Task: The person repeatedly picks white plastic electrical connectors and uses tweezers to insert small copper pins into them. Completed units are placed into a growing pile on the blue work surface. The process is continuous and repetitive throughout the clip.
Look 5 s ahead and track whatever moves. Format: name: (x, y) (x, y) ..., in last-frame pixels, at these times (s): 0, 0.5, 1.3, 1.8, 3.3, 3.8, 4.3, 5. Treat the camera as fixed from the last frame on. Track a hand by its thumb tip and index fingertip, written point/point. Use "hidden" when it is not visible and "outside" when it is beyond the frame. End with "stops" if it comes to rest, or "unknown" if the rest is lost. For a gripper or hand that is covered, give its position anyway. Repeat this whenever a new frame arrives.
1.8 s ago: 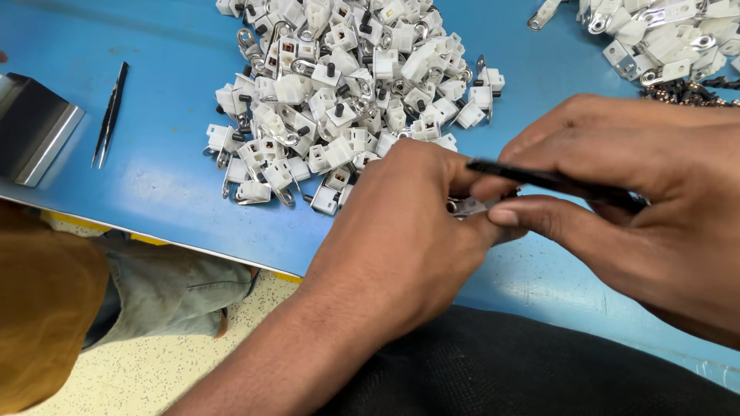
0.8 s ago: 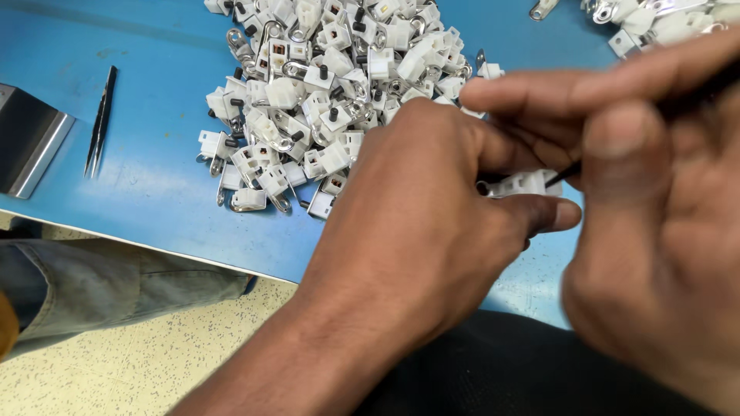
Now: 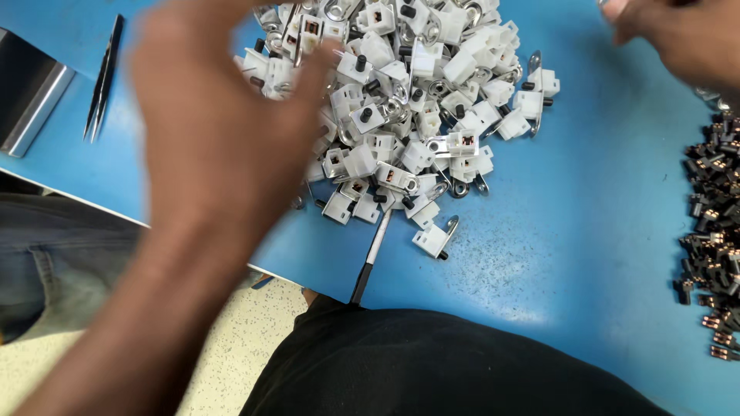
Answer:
black tweezers: (656, 210) (627, 283) outside outside (716, 217) (730, 173) (652, 106) outside
white connector with metal tab: hidden (553, 246) (640, 94) (657, 156) (549, 179) (512, 164) (483, 255) (529, 195)
bunch of black and copper pins: hidden hidden hidden hidden (610, 265) (620, 286) stops
left hand: (338, 45)/outside (549, 254)/(544, 244) (672, 122)/(672, 92) (660, 180)/(670, 164) (569, 203)/(569, 185) (549, 175)/(542, 151) (514, 285)/(495, 258) (538, 225)/(530, 193)
right hand: (583, 9)/(599, 30) (620, 285)/(603, 252) outside (720, 264)/(736, 244) (716, 266)/(718, 253) (642, 182)/(647, 185) (595, 145)/(598, 127) (634, 184)/(611, 178)

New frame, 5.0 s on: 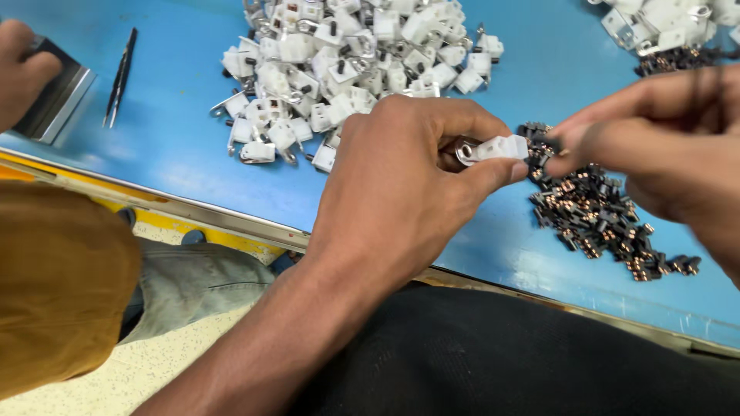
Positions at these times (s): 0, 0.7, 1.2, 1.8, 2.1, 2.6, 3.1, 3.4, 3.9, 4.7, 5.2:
black tweezers: (700, 98) (678, 137) (597, 89) (603, 63) (598, 95) (592, 134) (588, 161) (648, 140) (552, 198) (552, 70) (577, 55)
white connector with metal tab: (495, 149) (497, 156) (490, 139) (473, 162) (294, 31) hidden hidden hidden hidden hidden hidden
white connector with metal tab: hidden hidden hidden hidden hidden (612, 32) (459, 190) (503, 168) (474, 153) (504, 131) hidden
black and copper pin: (553, 143) (525, 152) (518, 133) hidden hidden hidden hidden hidden hidden hidden hidden
left hand: (506, 172)/(497, 150) (518, 184)/(501, 152) (515, 164)/(495, 137) (493, 174)/(476, 153) (322, 55)/(288, 32) (530, 114)/(500, 89) (454, 198)/(454, 196) (502, 188)/(499, 177) (486, 163)/(490, 156) (530, 145)/(520, 129) (318, 38)/(291, 9)
right hand: (590, 139)/(571, 139) (704, 92)/(655, 100) (619, 70)/(602, 75) (532, 115)/(548, 109) (587, 13)/(603, 22) (601, 55)/(640, 22) (546, 182)/(563, 163) (539, 148)/(551, 136) (512, 175)/(493, 135) (568, 1)/(515, 22) (553, 77)/(562, 71)

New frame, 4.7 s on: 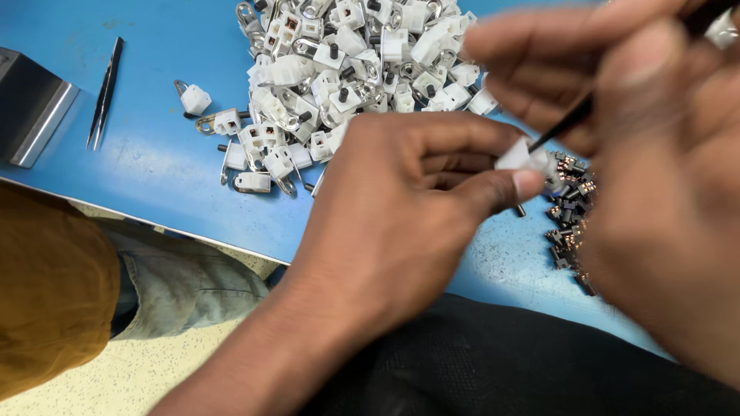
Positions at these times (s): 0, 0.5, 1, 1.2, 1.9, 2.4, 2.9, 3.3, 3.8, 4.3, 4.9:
black tweezers: (584, 110) (596, 58) (582, 161) (534, 188) (595, 41) (577, 78) (570, 46) (568, 35) (557, 157) (700, 63) (643, 96)
white connector with metal tab: (559, 87) (560, 88) (451, 197) (463, 183) (462, 133) (504, 149) (295, 51) hidden hidden hidden hidden
white connector with metal tab: hidden hidden hidden hidden hidden hidden hidden (511, 59) (453, 184) (497, 157) (493, 152)
black and copper pin: (519, 210) (519, 210) (519, 210) (507, 191) (467, 128) (512, 139) hidden hidden hidden hidden hidden
black and copper pin: hidden hidden hidden hidden hidden hidden hidden hidden hidden (550, 126) (518, 146)
left hand: (549, 178)/(537, 154) (319, 45)/(290, 13) (497, 197)/(492, 187) (490, 200)/(475, 210) (495, 147)/(474, 135) (542, 177)/(518, 175) (328, 50)/(281, 44) (510, 103)/(501, 26) (502, 208)/(471, 185) (529, 179)/(498, 164) (527, 173)/(503, 142)
right hand: (615, 44)/(540, 46) (569, 82)/(578, 74) (532, 192)/(539, 178) (516, 191)/(528, 171) (592, 49)/(560, 34) outside/(510, 21) outside/(613, 16) (553, 74)/(554, 108) (531, 183)/(570, 180) (559, 88)/(557, 89) (702, 10)/(620, 9)

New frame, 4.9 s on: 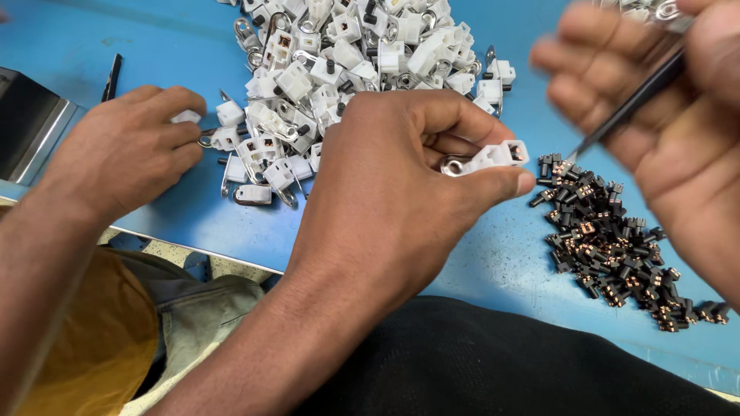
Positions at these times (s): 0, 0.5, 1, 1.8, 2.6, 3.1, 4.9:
black tweezers: (636, 101) (616, 84) (608, 110) (601, 130) (626, 68) (568, 128) hidden
white connector with metal tab: (491, 158) (500, 171) hidden hidden hidden hidden hidden
white connector with metal tab: hidden hidden hidden (508, 172) (478, 150) (480, 110) hidden
left hand: (526, 178)/(500, 148) (524, 180)/(503, 163) unknown
right hand: (689, 17)/(609, 16) (605, 56)/(528, 72) (574, 6)/(580, 14) (530, 169)/(522, 155) (530, 95)/(531, 94) (536, 108)/(536, 91) outside/(582, 6)

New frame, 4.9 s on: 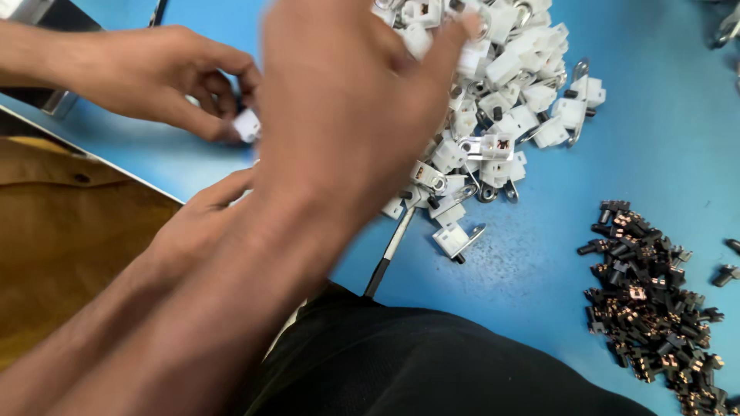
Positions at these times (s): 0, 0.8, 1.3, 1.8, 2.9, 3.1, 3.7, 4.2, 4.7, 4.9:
black tweezers: hidden (646, 205) (619, 204) outside (719, 124) (682, 139) hidden hidden (644, 153) (621, 150)
white connector with metal tab: hidden (505, 211) (518, 209) (536, 192) (552, 178) (556, 180) (313, 6) hidden hidden hidden
black and copper pin: hidden (574, 219) (571, 218) (601, 167) (584, 179) (590, 180) hidden hidden hidden hidden
left hand: (489, 73)/outside (539, 239)/(507, 221) (554, 239)/(519, 215) (560, 223)/(545, 201) (585, 212)/(571, 183) (597, 213)/(588, 189) outside (532, 130)/(515, 62) (521, 265)/(511, 226) (523, 257)/(512, 217)
right hand: outside/(694, 13) (593, 223)/(616, 213) (581, 224)/(603, 211) (624, 166)/(620, 142) outside/(711, 46) outside/(648, 48) outside/(725, 14) outside/(676, 3) (599, 184)/(628, 173) (590, 187)/(617, 170)

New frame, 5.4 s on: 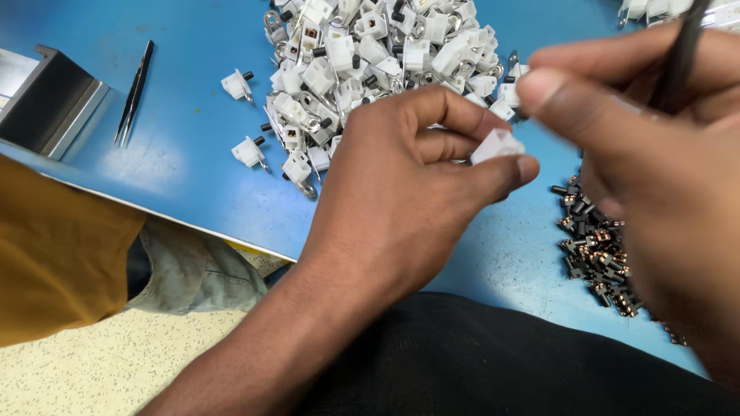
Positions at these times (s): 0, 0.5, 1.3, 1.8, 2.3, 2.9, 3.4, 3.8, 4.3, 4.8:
black tweezers: (680, 58) (614, 138) (556, 105) hidden hidden (617, 106) (689, 105) (605, 96) (606, 70) (630, 63)
white connector with metal tab: (496, 147) (483, 130) (500, 155) hidden hidden hidden hidden hidden hidden hidden
white connector with metal tab: hidden hidden hidden hidden hidden (468, 155) (487, 140) (463, 152) (517, 131) (450, 126)
black and copper pin: (520, 113) (489, 125) (510, 148) hidden hidden hidden hidden hidden hidden hidden
black and copper pin: hidden hidden hidden (588, 148) (588, 148) (541, 145) (507, 144) (483, 142) (545, 124) hidden
left hand: (523, 163)/(496, 147) (508, 145)/(484, 130) (531, 172)/(507, 153) (332, 48)/(305, 28) (492, 65)/(471, 10) (506, 176)/(481, 148) (521, 157)/(515, 140) (494, 158)/(492, 138) (552, 149)/(547, 135) (494, 128)/(490, 107)
right hand: (547, 102)/(548, 90) (584, 76)/(550, 56) (615, 31)/(554, 55) unknown

